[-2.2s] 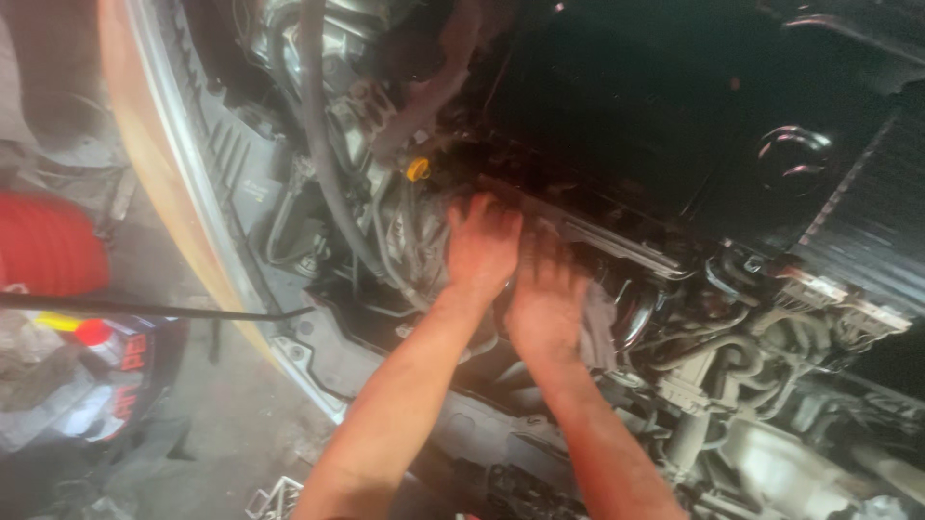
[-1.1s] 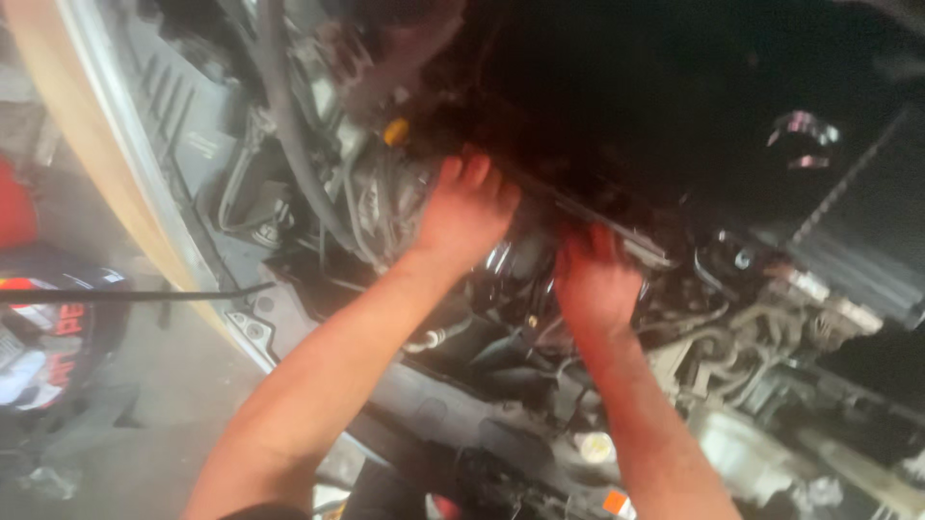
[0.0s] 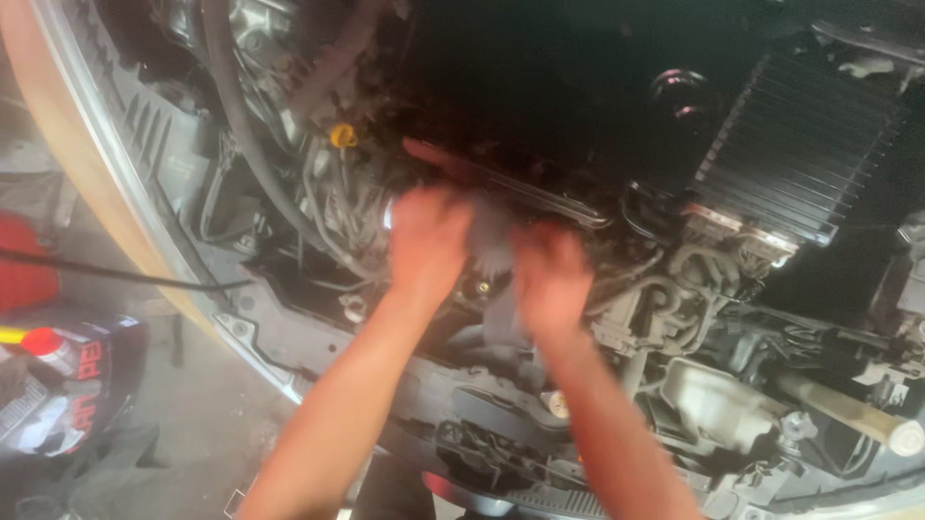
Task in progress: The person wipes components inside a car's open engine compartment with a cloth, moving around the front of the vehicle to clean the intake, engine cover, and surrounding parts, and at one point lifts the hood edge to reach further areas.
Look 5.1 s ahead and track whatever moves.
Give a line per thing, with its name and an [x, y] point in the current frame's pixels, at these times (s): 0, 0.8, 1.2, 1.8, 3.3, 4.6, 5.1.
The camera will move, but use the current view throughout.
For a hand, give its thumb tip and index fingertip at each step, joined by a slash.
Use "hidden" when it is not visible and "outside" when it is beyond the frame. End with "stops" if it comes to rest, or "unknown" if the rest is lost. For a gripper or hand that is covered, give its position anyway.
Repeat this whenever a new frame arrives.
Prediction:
gray cloth rag: [493, 248] [520, 235] [574, 265] [578, 277] [487, 183] [519, 474] [413, 461]
left hand: [458, 228]/[460, 214] [574, 241]/[569, 205] [569, 238]/[573, 219] [567, 239]/[574, 215] [509, 168]/[494, 155] [500, 482]/[501, 465] [396, 478]/[411, 418]
right hand: [526, 256]/[516, 236] [570, 251]/[575, 219] [595, 259]/[611, 235] [617, 260]/[620, 251] [550, 401]/[577, 379] [521, 454]/[488, 435] outside/[405, 438]

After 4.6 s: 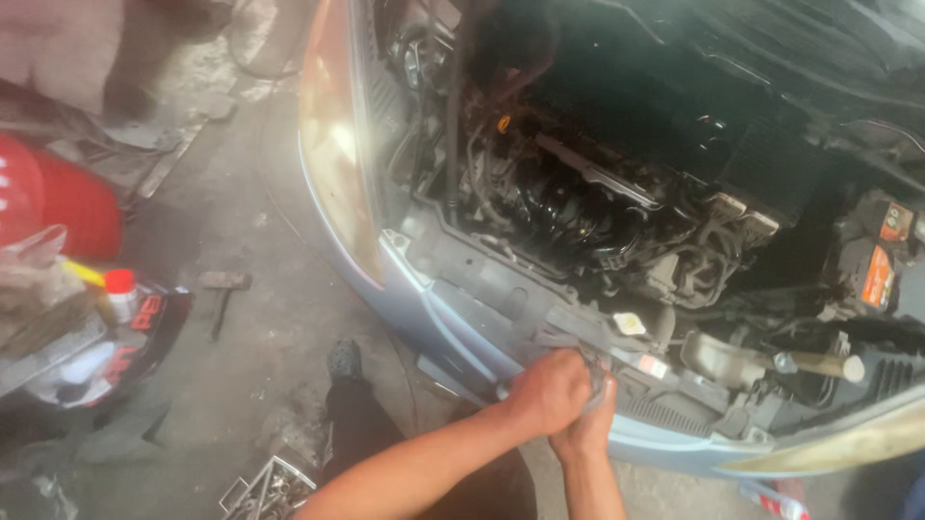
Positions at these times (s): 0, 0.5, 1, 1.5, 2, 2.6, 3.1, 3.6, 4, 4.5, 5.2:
gray cloth rag: [594, 381] [530, 347] [505, 203] [442, 234] [477, 200] [467, 205] [495, 199] [468, 210] [488, 213] [488, 207] [510, 174]
left hand: [583, 382]/[580, 375] [515, 360]/[517, 331] [508, 204]/[508, 192] [468, 214]/[461, 208] [474, 212]/[480, 210] [457, 208]/[472, 209] [481, 212]/[493, 213] [476, 194]/[488, 193] [487, 207]/[497, 210] [478, 188]/[479, 194] [486, 188]/[500, 188]
right hand: [594, 370]/[567, 357] [552, 368]/[521, 334] [583, 302]/[602, 303] [551, 302]/[567, 303] [547, 300]/[562, 302] [542, 299]/[553, 304] [541, 297]/[547, 306] [547, 295]/[553, 302] [558, 296]/[562, 305] stops

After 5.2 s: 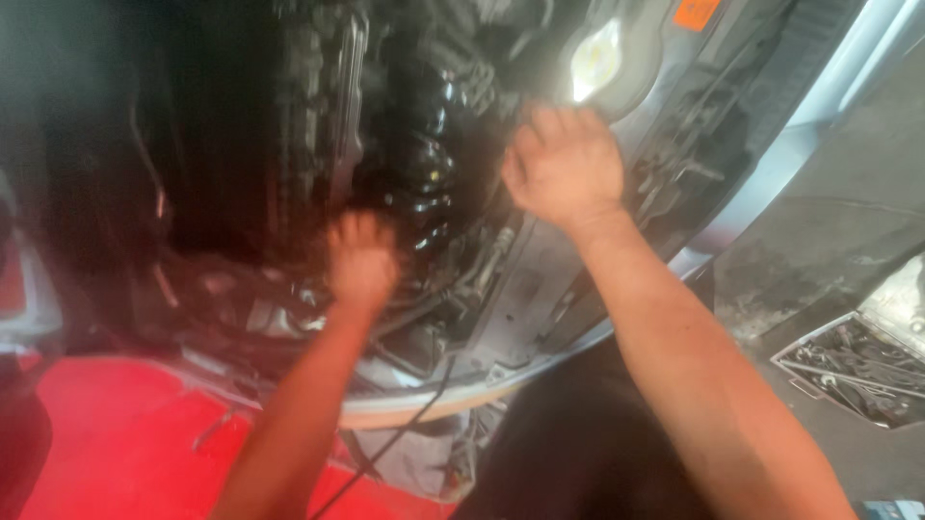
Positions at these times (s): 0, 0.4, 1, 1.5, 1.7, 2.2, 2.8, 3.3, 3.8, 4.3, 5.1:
gray cloth rag: [369, 224] [384, 226] [368, 214] [393, 243] [371, 219] [372, 193] [393, 248] [428, 310] [462, 215] [449, 210] [442, 200]
left hand: [393, 252]/[390, 228] [403, 254]/[400, 225] [394, 255]/[380, 231] [395, 254]/[397, 229] [379, 213]/[373, 201] [394, 208]/[374, 184] [457, 235]/[457, 206] [426, 372]/[428, 353] [462, 239]/[443, 207] [423, 174]/[421, 187] [405, 195]/[395, 195]
right hand: [513, 153]/[531, 147] [516, 156]/[534, 150] [512, 156]/[529, 155] [513, 155]/[532, 155] [517, 151]/[536, 154] [518, 161]/[535, 165] [510, 158]/[527, 156] [460, 334]/[467, 320] [472, 169]/[489, 151] [456, 175]/[469, 154] [471, 167]/[473, 161]

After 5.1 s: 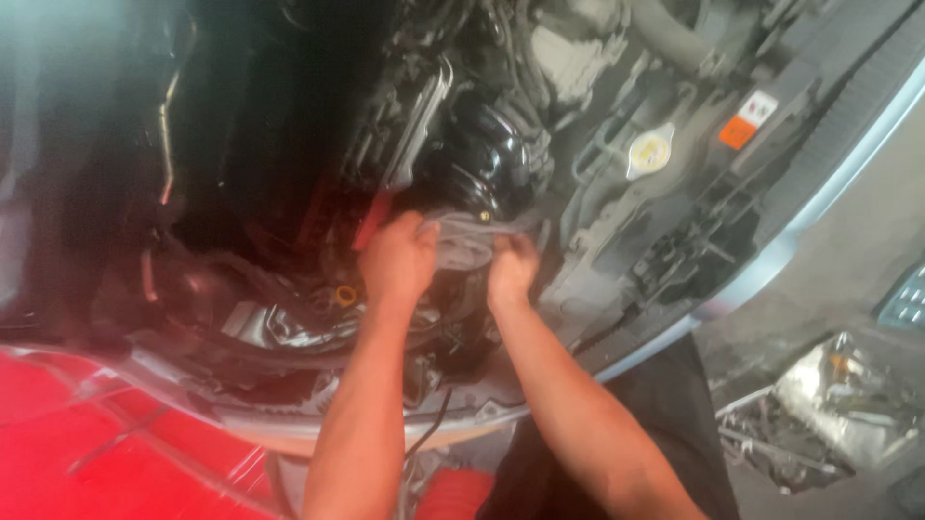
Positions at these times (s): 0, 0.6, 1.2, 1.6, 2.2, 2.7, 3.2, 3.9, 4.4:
gray cloth rag: [465, 241] [472, 241] [489, 249] [460, 245] [469, 314] [450, 239] [454, 241] [506, 263] [483, 231]
left hand: [433, 231]/[421, 229] [471, 260]/[487, 231] [463, 261]/[459, 250] [409, 243]/[407, 239] [476, 405]/[476, 391] [526, 311]/[503, 298] [525, 308]/[501, 294] [471, 249]/[479, 240] [458, 199]/[451, 203]
right hand: [498, 216]/[500, 212] [510, 217]/[509, 205] [511, 212]/[514, 204] [501, 228]/[500, 213] [446, 271]/[434, 261] [437, 290]/[434, 265] [446, 281]/[434, 259] [522, 261]/[488, 242] [620, 198]/[605, 192]

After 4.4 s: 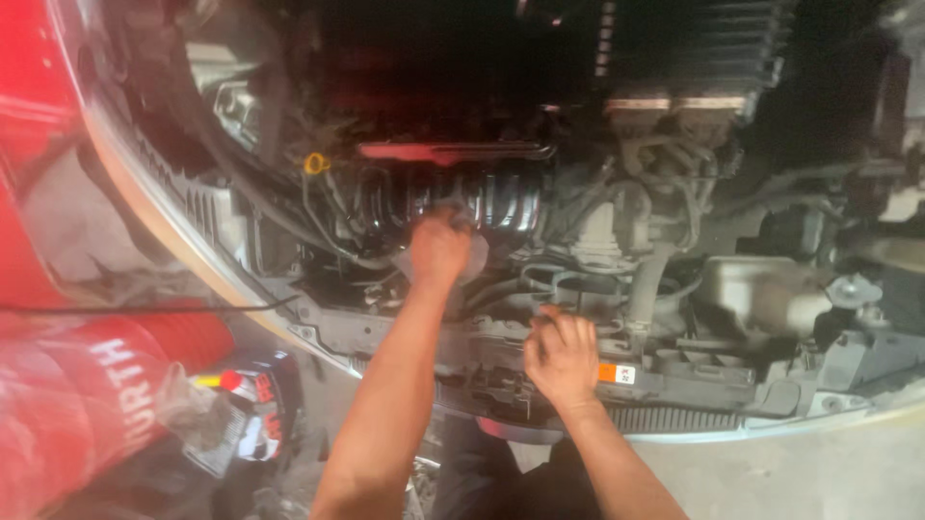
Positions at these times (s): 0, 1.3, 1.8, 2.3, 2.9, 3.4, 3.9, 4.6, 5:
gray cloth rag: [454, 246] [502, 234] [519, 209] [510, 390] [597, 237] [583, 255] [580, 235] [482, 258] [554, 257]
left hand: [466, 212]/[459, 205] [532, 262]/[531, 243] [542, 250]/[538, 236] [497, 417]/[490, 387] [459, 436]/[444, 403] [400, 426]/[392, 404] [339, 351]/[338, 333] [382, 311]/[382, 279] [543, 247]/[530, 225]
right hand: [538, 335]/[536, 323] [525, 340]/[526, 326] [528, 327]/[532, 317] [539, 375]/[515, 355] [616, 234]/[600, 211] [618, 251]/[612, 233] [598, 261]/[629, 266] [494, 278]/[523, 249] [630, 416]/[635, 373]

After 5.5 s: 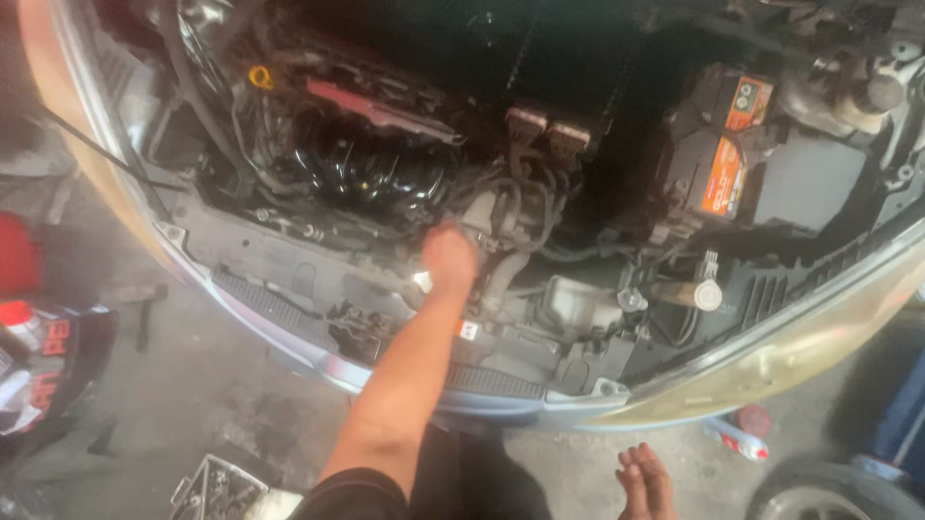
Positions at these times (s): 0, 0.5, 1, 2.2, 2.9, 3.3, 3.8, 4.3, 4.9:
gray cloth rag: [449, 228] [470, 233] [445, 222] [452, 232] [465, 248] [451, 221] [463, 235] [390, 219] [370, 189]
left hand: [464, 228]/[462, 223] [485, 226]/[475, 223] [467, 224]/[463, 218] [452, 223]/[451, 219] [470, 246]/[463, 249] [469, 234]/[449, 231] [468, 224]/[455, 226] [414, 228]/[400, 227] [413, 214]/[398, 187]
right hand: [629, 457]/[639, 439] [699, 366]/[710, 339] [671, 154]/[672, 140] [686, 157]/[687, 145] [666, 167]/[670, 157] [657, 170]/[663, 157] [661, 170]/[665, 160] [669, 167]/[676, 159] [685, 172]/[692, 165]

